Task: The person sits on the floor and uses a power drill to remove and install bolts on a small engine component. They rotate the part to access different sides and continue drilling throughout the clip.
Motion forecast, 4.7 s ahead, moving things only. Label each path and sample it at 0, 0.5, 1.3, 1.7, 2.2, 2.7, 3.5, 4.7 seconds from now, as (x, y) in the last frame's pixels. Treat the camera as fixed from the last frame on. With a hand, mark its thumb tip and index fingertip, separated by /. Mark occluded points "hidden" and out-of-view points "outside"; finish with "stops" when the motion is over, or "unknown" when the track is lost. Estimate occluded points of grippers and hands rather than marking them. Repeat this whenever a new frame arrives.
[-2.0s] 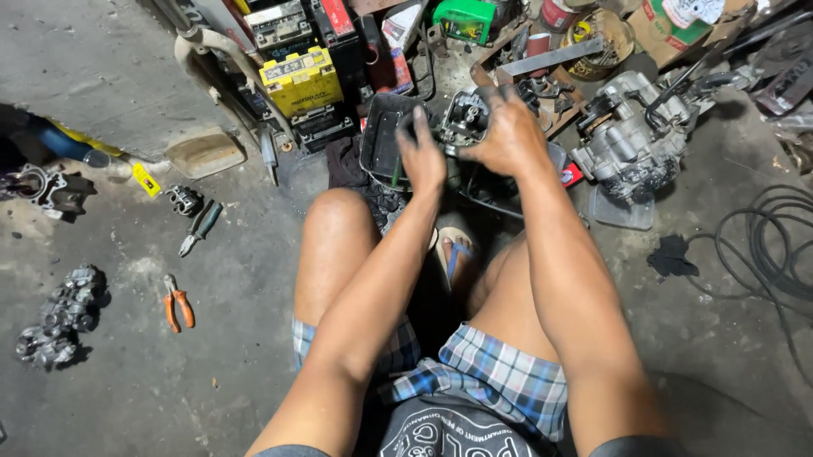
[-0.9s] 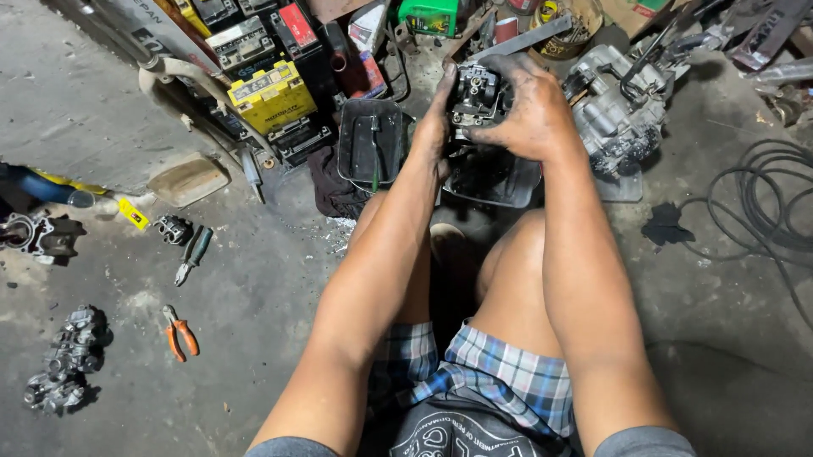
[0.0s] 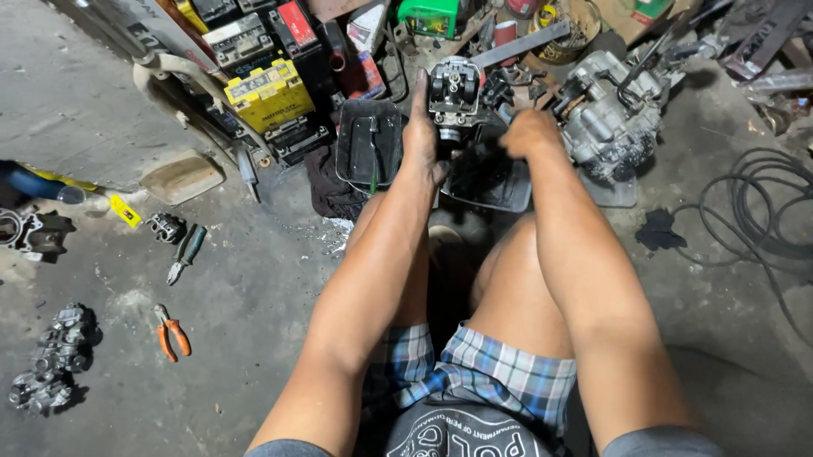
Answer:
metal carburetor body: (453, 95) (441, 95) (434, 94) (432, 95) (427, 102) (433, 112) (425, 108) (431, 115)
silver carburetor float bowl cover: hidden hidden hidden (497, 70) (482, 72) (443, 91) (449, 85) (452, 84)
orange and black screwdriver handle: hidden hidden hidden hidden (524, 109) (506, 112) (494, 115) (494, 116)
left hand: (424, 72)/(449, 89) (412, 70)/(434, 80) (398, 72)/(419, 84) (395, 76)/(425, 93) (392, 81)/(422, 96) (400, 84)/(418, 116) (392, 81)/(399, 118) (404, 85)/(394, 126)
right hand: (502, 144)/(521, 136) (494, 138)/(492, 134) (485, 128)/(514, 126) (496, 94)/(524, 55) (486, 104)/(508, 56) (471, 121)/(476, 63) (455, 110)/(469, 65) (465, 112)/(468, 66)

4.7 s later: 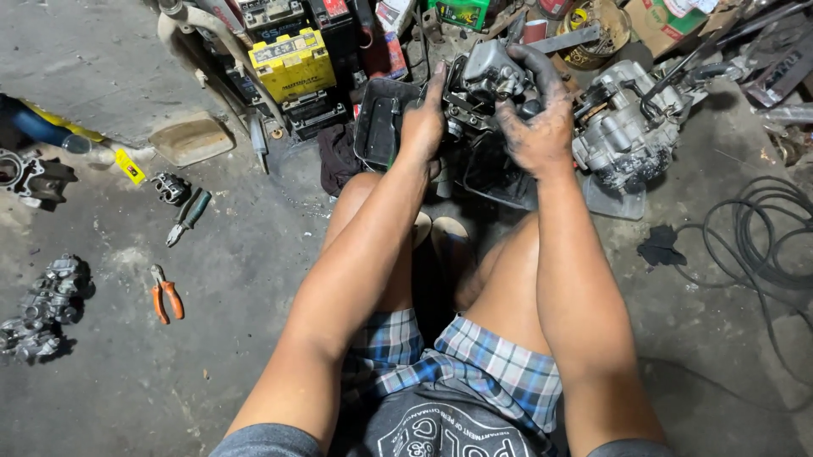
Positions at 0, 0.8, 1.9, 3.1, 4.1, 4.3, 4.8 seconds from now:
metal carburetor body: (464, 102) (460, 98) (462, 102) (469, 83) (464, 79) stops
silver carburetor float bowl cover: (493, 71) (492, 71) (489, 73) (526, 84) (513, 81) stops
orange and black screwdriver handle: (531, 109) (538, 107) (534, 110) (541, 147) stops
left hand: (445, 67)/(423, 110) (441, 59)/(440, 94) (436, 69)/(416, 106) (448, 68)/(426, 71) (459, 73)/(422, 68) stops
right hand: (502, 102)/(513, 54) (505, 95)/(522, 51) (501, 99)/(513, 58) (551, 64)/(544, 85) (538, 61)/(535, 100) (539, 59)/(538, 106) (540, 59)/(527, 88)

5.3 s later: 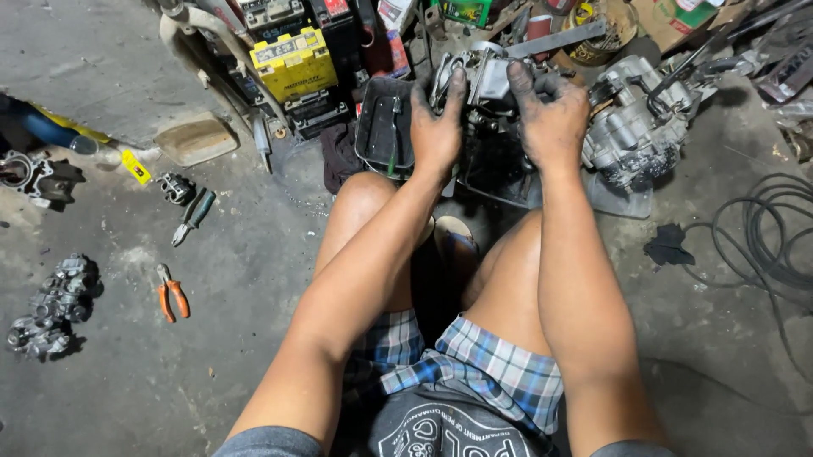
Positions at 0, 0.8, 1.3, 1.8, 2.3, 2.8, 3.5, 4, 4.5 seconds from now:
metal carburetor body: (462, 83) (476, 83) (471, 102) (481, 105) (492, 109) (489, 100) (486, 97) (478, 102) (465, 111)
silver carburetor float bowl cover: (494, 79) (493, 70) (476, 74) (487, 78) (495, 84) (495, 75) (490, 70) (482, 78) (473, 89)
steel screwdriver shaft bit: hidden hidden hidden hidden hidden (575, 190) (567, 194) (548, 182) (514, 160)
left hand: (458, 76)/(425, 76) (469, 90)/(436, 68) (451, 85)/(450, 71) (464, 83)/(437, 92) (473, 86)/(434, 102) (471, 77)/(454, 78) (459, 69)/(479, 65) (453, 80)/(446, 67) (452, 95)/(428, 79)
right hand: (513, 69)/(530, 112) (488, 88)/(517, 84) (531, 79)/(526, 81) (546, 146)/(542, 122) (517, 157)/(521, 150) (507, 152)/(516, 142) (500, 147)/(510, 139) (514, 102)/(505, 96) (516, 64)/(523, 48)

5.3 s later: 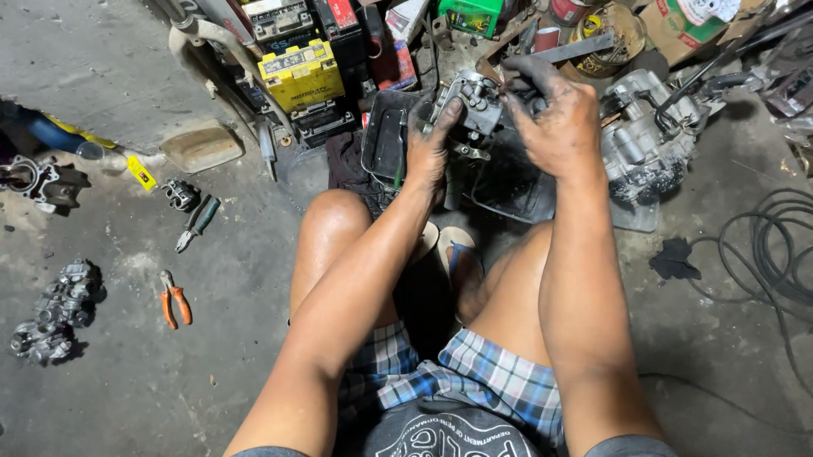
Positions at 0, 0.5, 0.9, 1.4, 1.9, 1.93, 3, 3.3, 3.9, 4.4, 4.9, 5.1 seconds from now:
silver carburetor float bowl cover: (476, 103) (476, 106) (485, 108) (505, 124) (504, 124) (503, 123) (479, 107) (480, 107) (478, 104) (470, 98) (469, 99) (476, 102)
orange and black screwdriver handle: hidden hidden (538, 143) (541, 150) (536, 151) (537, 150) (593, 82) (638, 78) (597, 90) (632, 84) (601, 114) (575, 152)
steel screwdriver shaft bit: hidden hidden hidden (525, 198) (522, 201) (522, 200) (543, 111) (553, 66) (518, 87) (538, 76) (517, 129) hidden
left hand: (457, 109)/(432, 94) (456, 112)/(428, 96) (465, 114)/(432, 98) (475, 115)/(430, 88) (476, 117)/(426, 88) (475, 116)/(426, 90) (453, 105)/(422, 94) (455, 104)/(417, 94) (453, 103)/(419, 94) (445, 102)/(418, 96) (448, 99)/(413, 128) (456, 103)/(414, 129)
right hand: (501, 95)/(509, 63) (508, 104)/(507, 92) (506, 105)/(513, 92) (516, 107)/(525, 100) (515, 104)/(520, 98) (514, 104)/(518, 99) (610, 48)/(623, 39) (689, 72)/(689, 66) (634, 84)/(633, 78) (687, 56)/(683, 76) (643, 69)/(647, 70) (578, 79)/(586, 74)

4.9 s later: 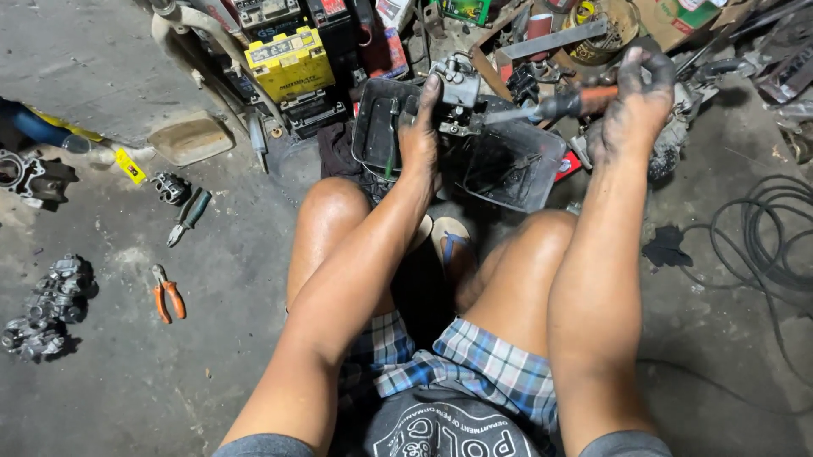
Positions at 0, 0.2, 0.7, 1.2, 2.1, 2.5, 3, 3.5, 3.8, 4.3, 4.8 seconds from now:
metal carburetor body: (455, 102) (460, 102) (472, 107) (476, 107) (470, 111) (452, 116) (452, 124) (454, 131) (457, 133) (451, 131) (449, 129)
silver carburetor float bowl cover: (459, 84) (466, 86) (472, 87) (482, 91) (476, 99) (455, 107) (456, 116) (458, 127) (463, 133) (462, 132) (457, 128)
orange and black screwdriver handle: (592, 99) (566, 137) hidden hidden hidden hidden hidden hidden hidden hidden hidden
steel screwdriver shaft bit: (508, 116) hidden hidden hidden hidden (488, 188) (488, 190) hidden hidden hidden hidden
left hand: (436, 83)/(403, 116) (444, 87)/(405, 116) (452, 88)/(411, 114) (463, 94)/(419, 114) (426, 83)/(416, 104) (415, 84)/(402, 116) (420, 91)/(403, 123) (428, 97)/(404, 126) (433, 98)/(406, 127) (447, 117)/(421, 123) (436, 106)/(411, 123)
right hand: (634, 52)/(638, 53) (568, 62)/(577, 56) (456, 156)/(490, 65) (458, 150)/(495, 64) (460, 146)/(503, 68) (447, 154)/(476, 82) (448, 159)/(478, 95) (453, 164)/(474, 101) (455, 170)/(471, 104) (458, 163)/(468, 137) (443, 160)/(465, 135)

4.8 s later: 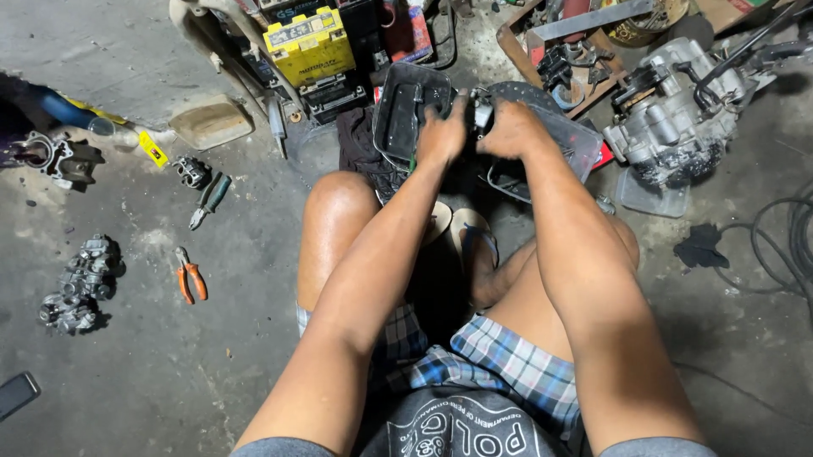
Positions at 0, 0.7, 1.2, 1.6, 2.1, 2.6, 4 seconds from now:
orange and black screwdriver handle: hidden hidden hidden (608, 114) (568, 86) (604, 57) (566, 56)
steel screwdriver shaft bit: hidden hidden hidden (548, 147) (525, 131) (481, 92) (449, 62)
left hand: (461, 92)/(433, 109) (470, 95)/(433, 111) (471, 77)/(449, 54) (560, 142)/(548, 127) (534, 132)/(520, 140) (484, 124)/(481, 109) (463, 65)/(449, 56)
right hand: (466, 150)/(491, 123) (462, 160)/(495, 110) (527, 64)/(566, 32) (657, 25)/(653, 19) (609, 40)/(591, 49) (647, 25)/(626, 36) (594, 35)/(606, 35)

